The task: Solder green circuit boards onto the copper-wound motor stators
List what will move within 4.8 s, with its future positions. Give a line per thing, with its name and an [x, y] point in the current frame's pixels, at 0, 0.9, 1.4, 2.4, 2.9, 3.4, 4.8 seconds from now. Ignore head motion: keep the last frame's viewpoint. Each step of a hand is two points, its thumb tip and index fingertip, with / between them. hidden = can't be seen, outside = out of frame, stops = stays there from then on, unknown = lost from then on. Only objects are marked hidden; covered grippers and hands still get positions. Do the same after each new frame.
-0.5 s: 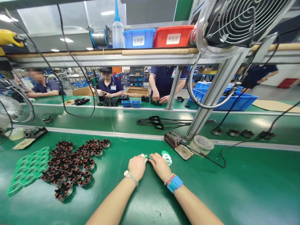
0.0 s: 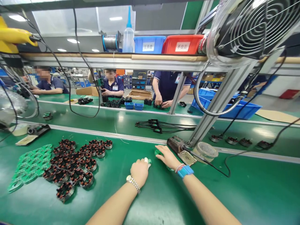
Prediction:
stack of joined green circuit boards: [149, 162] [144, 164] [143, 161] [143, 161] [149, 170] [153, 169] [159, 166]
left hand: [147, 163]/[146, 165] [141, 165]/[141, 162] [140, 160]/[141, 161] [141, 163]/[142, 154] [146, 169]/[149, 166] [151, 167]/[152, 163] [118, 206]/[121, 184]
right hand: [155, 155]/[152, 149] [146, 163]/[144, 162] [146, 160]/[145, 159] [147, 156]/[145, 151] [152, 170]/[151, 168] [158, 170]/[155, 169] unknown

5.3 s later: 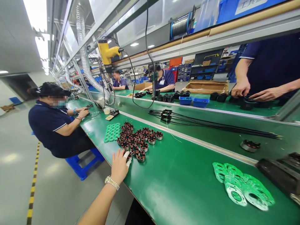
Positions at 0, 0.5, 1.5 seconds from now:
copper-wound motor stator: [127, 157] [159, 190] [183, 205]
green ring circuit board: hidden [252, 199] outside
left hand: [128, 158]/[129, 152] [160, 195]/[163, 192] [179, 220]/[191, 193]

